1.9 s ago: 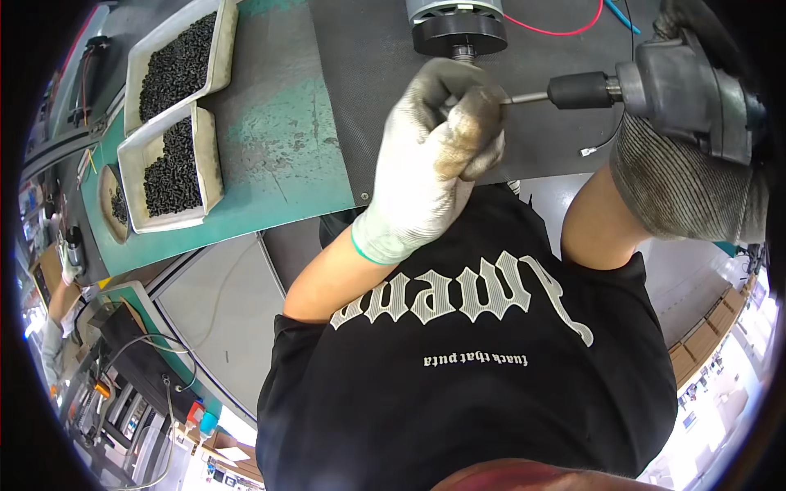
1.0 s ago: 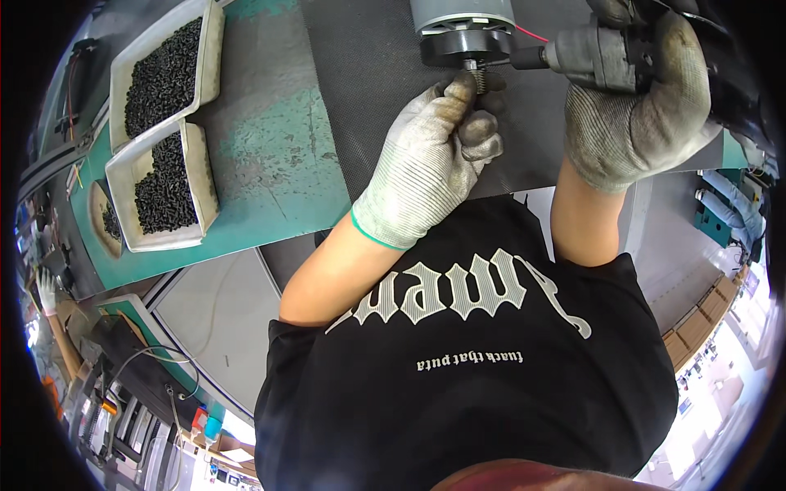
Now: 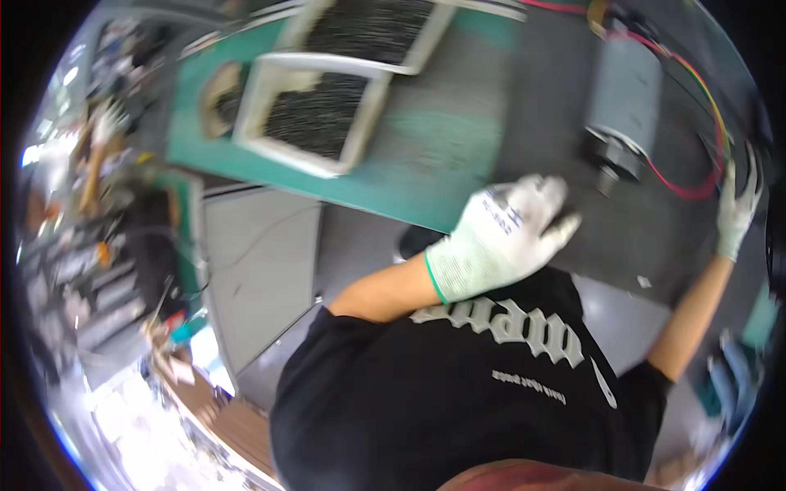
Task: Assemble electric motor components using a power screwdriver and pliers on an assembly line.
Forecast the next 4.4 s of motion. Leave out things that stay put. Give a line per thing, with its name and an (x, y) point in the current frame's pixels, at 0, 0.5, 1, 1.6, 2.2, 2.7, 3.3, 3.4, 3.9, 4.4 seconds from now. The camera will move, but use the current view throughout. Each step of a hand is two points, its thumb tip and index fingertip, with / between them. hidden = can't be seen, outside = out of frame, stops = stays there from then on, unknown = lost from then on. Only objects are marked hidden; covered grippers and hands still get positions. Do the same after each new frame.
blue-handled pliers: (709, 166) (709, 166) (704, 164) (740, 223) (727, 223) (728, 217) (704, 185) (719, 199) (715, 194) (707, 187)
left hand: (558, 221)/(552, 198) (203, 97)/(197, 98) (204, 90)/(197, 86) (622, 95)/(612, 41) (692, 158)/(695, 84) (679, 142)/(679, 70) (694, 148)/(682, 84) (697, 146)/(685, 86) (702, 138)/(688, 88) (705, 140)/(692, 102)
right hand: (732, 166)/(752, 156) (713, 179)/(718, 153) (705, 186)/(717, 163) (714, 216)/(739, 166) (719, 237)/(744, 174) (724, 243)/(752, 178) (720, 227)/(742, 168) (724, 232)/(748, 174) (731, 232)/(752, 174) (729, 231)/(750, 167)

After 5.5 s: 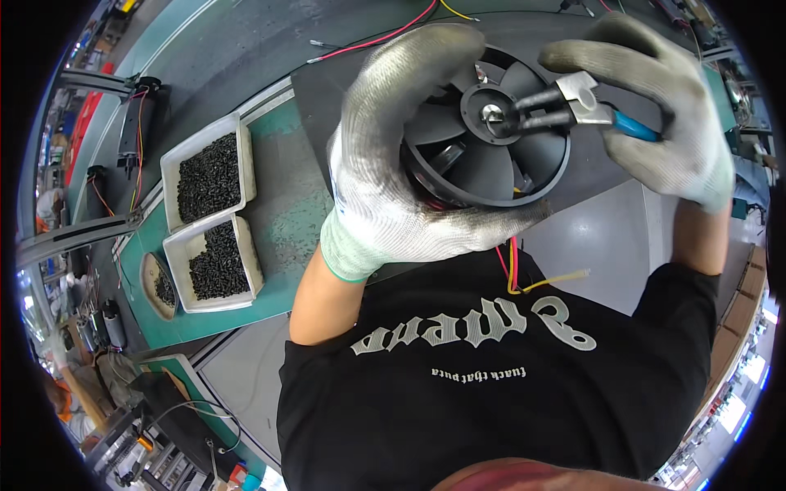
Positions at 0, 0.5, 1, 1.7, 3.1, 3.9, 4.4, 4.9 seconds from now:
blue-handled pliers: (585, 102) (615, 125) (542, 58) stops
gray electric motor with wires: (489, 133) (495, 151) (473, 180) outside outside stops
left hand: (515, 193)/(476, 26) (524, 203)/(509, 94) (503, 253)/(439, 77) (374, 251)/(378, 243) (353, 238)/(357, 231) (337, 236)/(345, 227) (330, 232)/(345, 228) (321, 230)/(337, 224)
right hand: (610, 117)/(563, 47) (651, 107)/(635, 79) (552, 80)/(558, 50) outside outside outside (473, 0)/outside outside

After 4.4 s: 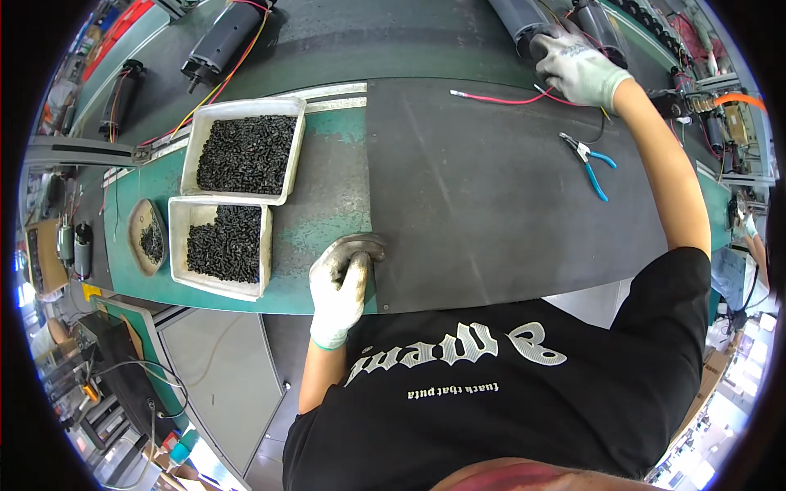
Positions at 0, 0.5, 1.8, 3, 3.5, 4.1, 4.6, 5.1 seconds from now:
power screwdriver: (675, 104) (675, 104) (675, 104) (666, 229) (615, 259) (568, 223) (570, 212) (552, 216)
gray electric motor with wires: (526, 22) (525, 16) (435, 162) (449, 186) (449, 186) (447, 202) stops
left hand: (360, 254)/(374, 253) (352, 249)/(368, 248) (288, 170)/(271, 170) (419, 215)/(469, 207) (473, 257)/(473, 250) (424, 231)/(445, 237) (446, 235)/(452, 231) (433, 235)/(454, 235)
right hand: (556, 78)/(552, 71) (511, 24)/(535, 14) (481, 169)/(454, 145) (666, 217)/(644, 158) (615, 247)/(594, 188) (598, 221)/(575, 174) (600, 212)/(577, 165) (595, 212)/(572, 165)

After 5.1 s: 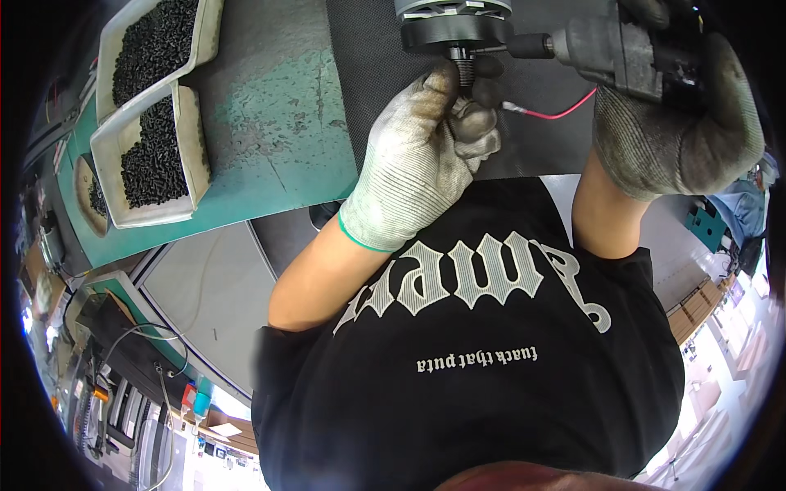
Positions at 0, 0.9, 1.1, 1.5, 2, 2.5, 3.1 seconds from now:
power screwdriver: (626, 59) (658, 56) (674, 60) (663, 74) (726, 124) (737, 133) (680, 137)
gray electric motor with wires: (454, 17) outside outside outside stops
left hand: (437, 70)/(473, 68) (455, 67)/(481, 75) (457, 62)/(473, 69) (132, 135)/(124, 142) (167, 135)/(169, 122) (472, 37)/(536, 38) (508, 118)/(504, 127)

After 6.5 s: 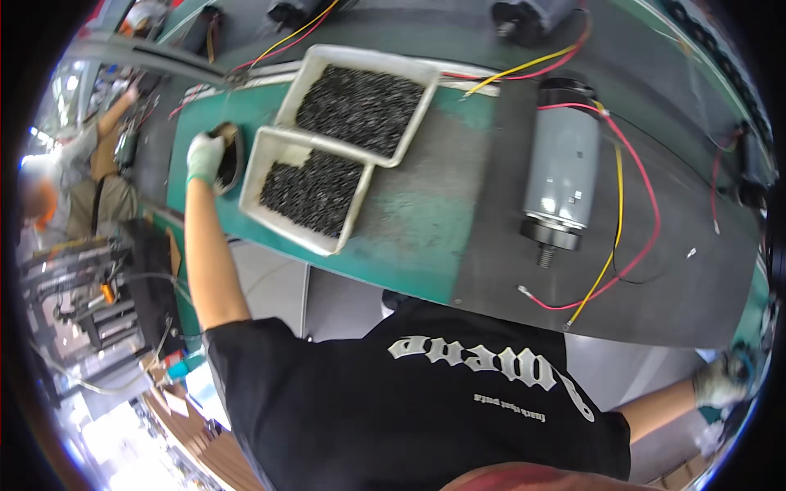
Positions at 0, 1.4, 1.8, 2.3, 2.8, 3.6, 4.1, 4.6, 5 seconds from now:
power screwdriver: (737, 372) hidden hidden (760, 201) stops
blue-handled pliers: hidden (642, 253) (637, 232) (627, 128) (692, 297) (688, 215) (680, 219) stops
gray electric motor with wires: (562, 166) (562, 166) (562, 166) (547, 146) (599, 217) (598, 267) (632, 204) (698, 95) (708, 102)
gray electric motor with wires: (534, 17) (534, 17) (534, 17) (534, 17) (534, 17) (534, 17) (534, 17) (534, 17) (596, 29)
left hand: (218, 137)/(213, 139) (546, 233)/(575, 189) (547, 228)/(569, 181) (575, 84)/(529, 75) (605, 314)/(665, 190) (585, 362)/(663, 286) (521, 286)/(533, 248) (416, 257)/(416, 246) (542, 138)/(524, 92)

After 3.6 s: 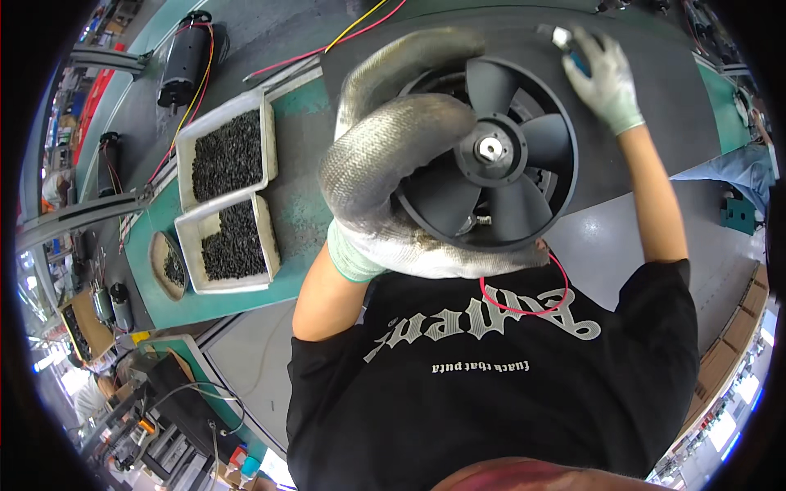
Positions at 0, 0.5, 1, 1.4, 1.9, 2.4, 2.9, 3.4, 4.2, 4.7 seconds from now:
power screwdriver: outside outside outside outside outside outside outside (668, 5) (648, 111) (624, 99)
gray electric motor with wires: (489, 150) (506, 74) outside outside outside outside outside outside hidden hidden
gray electric motor with wires: outside outside outside outside outside (423, 80) stops
left hand: (521, 249)/(484, 93) (427, 220)/(401, 179) (347, 257)/(338, 248) (372, 84)/(331, 61) (552, 176)/(532, 167) (204, 158)/(191, 157) (203, 154)/(194, 152) (364, 211)/(351, 195) (409, 151)/(442, 131) (429, 154)/(465, 148)
right hand: (572, 59)/(578, 27) (521, 81)/(501, 69) outside outside (378, 5)/outside (504, 110)/(478, 76) (645, 7)/outside (646, 7)/outside (658, 95)/(667, 67) (631, 90)/(642, 63)

